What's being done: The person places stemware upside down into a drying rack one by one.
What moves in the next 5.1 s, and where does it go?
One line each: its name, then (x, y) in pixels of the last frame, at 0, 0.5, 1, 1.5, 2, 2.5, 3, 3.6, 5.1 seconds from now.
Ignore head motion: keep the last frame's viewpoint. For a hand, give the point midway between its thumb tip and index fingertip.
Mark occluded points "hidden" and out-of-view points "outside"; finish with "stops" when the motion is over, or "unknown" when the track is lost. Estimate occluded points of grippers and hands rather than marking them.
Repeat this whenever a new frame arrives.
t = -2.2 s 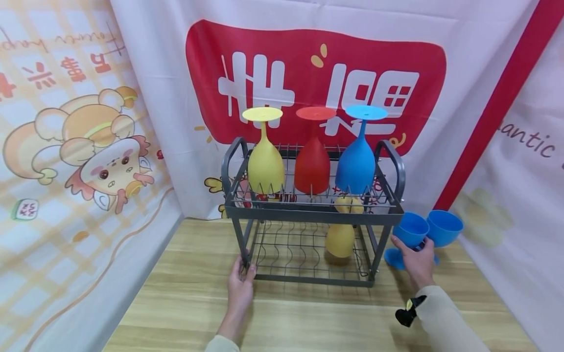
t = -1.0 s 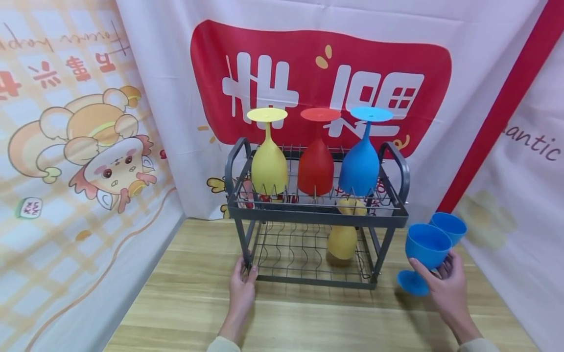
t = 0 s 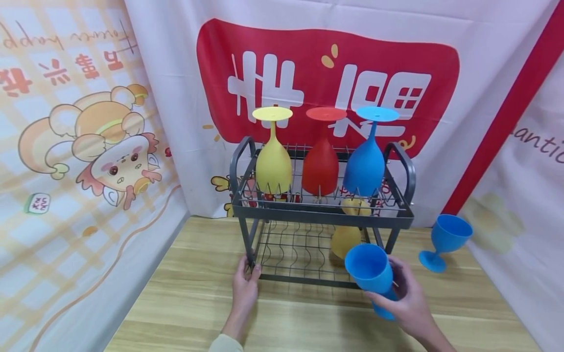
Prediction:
blue plastic goblet: (372, 276) (337, 271) (326, 271) (327, 271) (328, 272) (324, 272) (324, 272) (311, 258) (320, 270)
left hand: (252, 256) (252, 256) (252, 255) (246, 258) (262, 256) (300, 255) (306, 256) (284, 247) (263, 259)
right hand: (370, 267) (333, 268) (320, 269) (321, 269) (316, 270) (312, 270) (313, 270) (314, 279) (316, 265)

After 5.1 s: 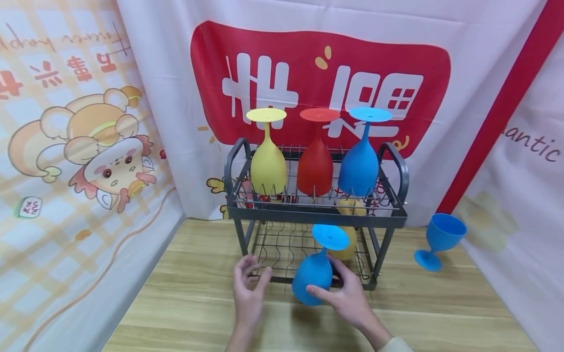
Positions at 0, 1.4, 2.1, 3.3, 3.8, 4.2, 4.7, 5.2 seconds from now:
blue plastic goblet: (316, 271) (311, 260) (306, 249) (301, 234) stops
right hand: (312, 265) (306, 253) (301, 244) (301, 235) (307, 241) (326, 269) (397, 271) (435, 254)

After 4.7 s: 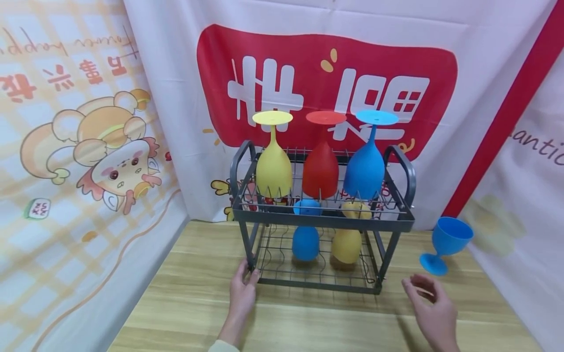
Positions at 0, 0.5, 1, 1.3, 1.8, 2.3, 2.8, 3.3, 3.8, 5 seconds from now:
blue plastic goblet: (448, 242) (448, 242) (448, 242) (448, 243) (444, 243) (442, 247) (438, 262) (437, 273) (416, 279) (331, 278)
right hand: (403, 275) (442, 258) (455, 249) (455, 243) (448, 236) (445, 239) (441, 251) (436, 263) (412, 270) (323, 274)

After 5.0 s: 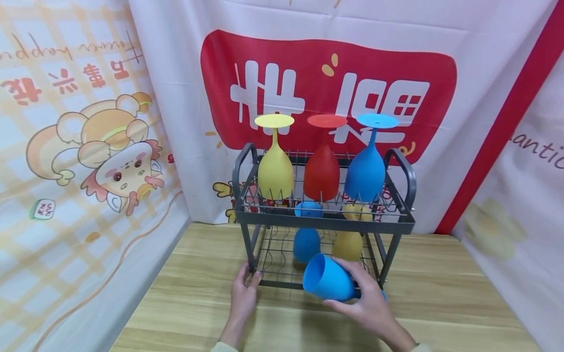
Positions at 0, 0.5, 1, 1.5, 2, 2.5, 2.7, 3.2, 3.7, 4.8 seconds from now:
blue plastic goblet: (332, 280) (326, 283) (324, 284) (322, 284) (315, 269) (318, 273) (316, 278) (317, 282) (320, 285) (284, 255)
left hand: (253, 263) (252, 263) (281, 266) (305, 266) (290, 257) (306, 278) (311, 284) (310, 288) (248, 266) (249, 264)
right hand: (324, 276) (314, 278) (311, 281) (310, 281) (321, 280) (321, 273) (316, 276) (312, 279) (315, 280) (281, 251)

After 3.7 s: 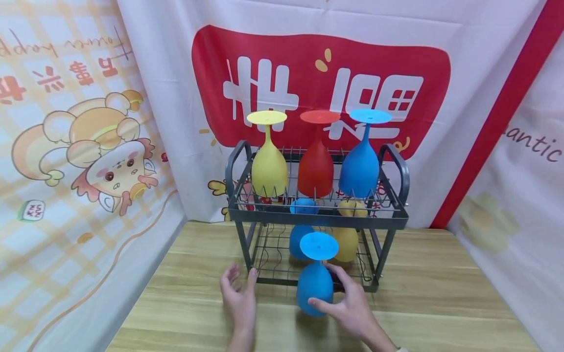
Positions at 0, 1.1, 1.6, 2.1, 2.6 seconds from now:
blue plastic goblet: (316, 282) (279, 252) (274, 245) (272, 238) (270, 233)
right hand: (311, 277) (276, 249) (270, 245) (271, 244) (271, 248)

